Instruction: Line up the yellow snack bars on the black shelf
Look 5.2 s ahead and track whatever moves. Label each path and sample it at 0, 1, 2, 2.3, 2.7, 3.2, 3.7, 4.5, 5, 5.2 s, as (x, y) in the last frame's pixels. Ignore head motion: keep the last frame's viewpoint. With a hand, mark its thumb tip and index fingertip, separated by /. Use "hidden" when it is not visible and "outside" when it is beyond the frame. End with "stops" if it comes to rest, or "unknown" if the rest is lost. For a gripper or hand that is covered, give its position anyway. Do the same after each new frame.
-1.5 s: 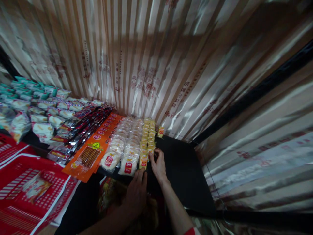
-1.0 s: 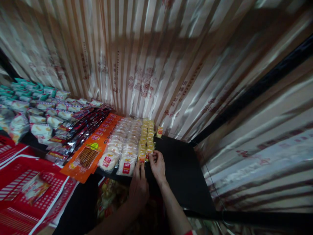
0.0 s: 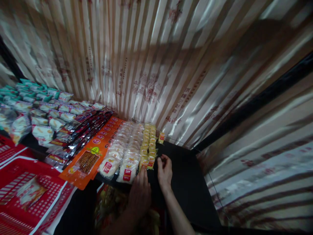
yellow snack bar: (161, 138) (161, 138) (161, 138) (161, 138) (161, 138) (161, 138) (161, 138) (162, 137) (162, 139) (166, 143)
right hand: (160, 158)/(162, 155) (144, 134)/(143, 134) (163, 148)/(158, 142) (159, 146)/(156, 140) (162, 144)/(157, 138) (161, 142)/(156, 137) (163, 131)/(154, 128) (164, 137)/(165, 135) (160, 141)/(163, 140) (163, 144)/(165, 144)

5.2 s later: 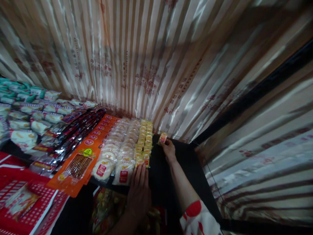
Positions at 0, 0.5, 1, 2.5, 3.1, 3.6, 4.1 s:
yellow snack bar: (163, 138) (158, 132) (155, 130) stops
left hand: (145, 185)/(148, 170) (144, 186)/(149, 173) (145, 185)/(149, 173) outside/(135, 223) (112, 200)/(116, 190) (118, 205)/(120, 196) (118, 216)/(117, 214)
right hand: (160, 140)/(163, 139) (156, 135)/(158, 134) (155, 134)/(156, 134) (146, 219)/(142, 216) (123, 205)/(118, 193) (125, 204)/(119, 196) (125, 220)/(120, 208)

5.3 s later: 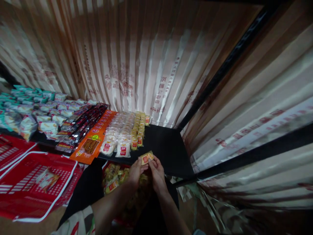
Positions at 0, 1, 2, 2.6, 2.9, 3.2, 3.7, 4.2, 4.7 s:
yellow snack bar: (146, 158) (151, 131) (148, 123) stops
yellow snack bar: hidden hidden hidden hidden hidden hidden (113, 182) (115, 184) (121, 180)
left hand: (141, 157)/(146, 160) (150, 138)/(151, 135) unknown
right hand: (149, 159)/(151, 155) (152, 133)/(152, 130) (148, 124)/(149, 121) (148, 126)/(150, 124) (151, 133)/(152, 131) (148, 155)/(147, 151) (119, 188)/(117, 180) (122, 185)/(120, 177) (122, 183)/(126, 179)

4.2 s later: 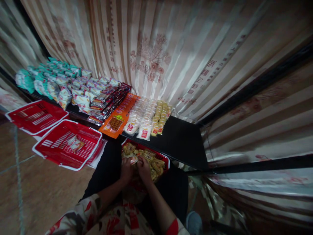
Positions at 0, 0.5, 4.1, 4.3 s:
yellow snack bar: (134, 160) (143, 158) (169, 117) (169, 117)
left hand: (132, 164)/(131, 158) (140, 163)/(141, 156) (175, 134)/(173, 131) (171, 144)/(169, 138)
right hand: (140, 162)/(138, 155) (143, 161)/(145, 158) (173, 128)/(173, 127) (170, 134)/(170, 133)

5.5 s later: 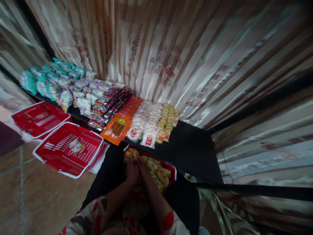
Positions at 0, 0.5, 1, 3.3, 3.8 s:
yellow snack bar: (135, 155) (140, 163) (152, 164) (175, 122) (175, 124)
left hand: (135, 162)/(135, 157) (138, 167)/(140, 161) (152, 168)/(153, 162) (181, 132)/(176, 127) (182, 134)/(177, 130)
right hand: (136, 159)/(134, 157) (144, 166)/(142, 163) unknown

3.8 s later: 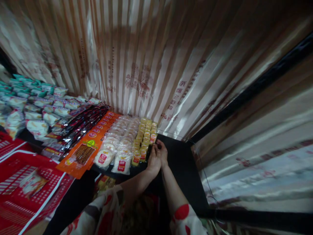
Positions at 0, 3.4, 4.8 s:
yellow snack bar: hidden (130, 203) (154, 143)
left hand: (158, 151)/(154, 146) (127, 200)/(126, 203) (158, 155)/(155, 147)
right hand: (155, 144)/(156, 140) (128, 208)/(134, 200) (155, 146)/(156, 140)

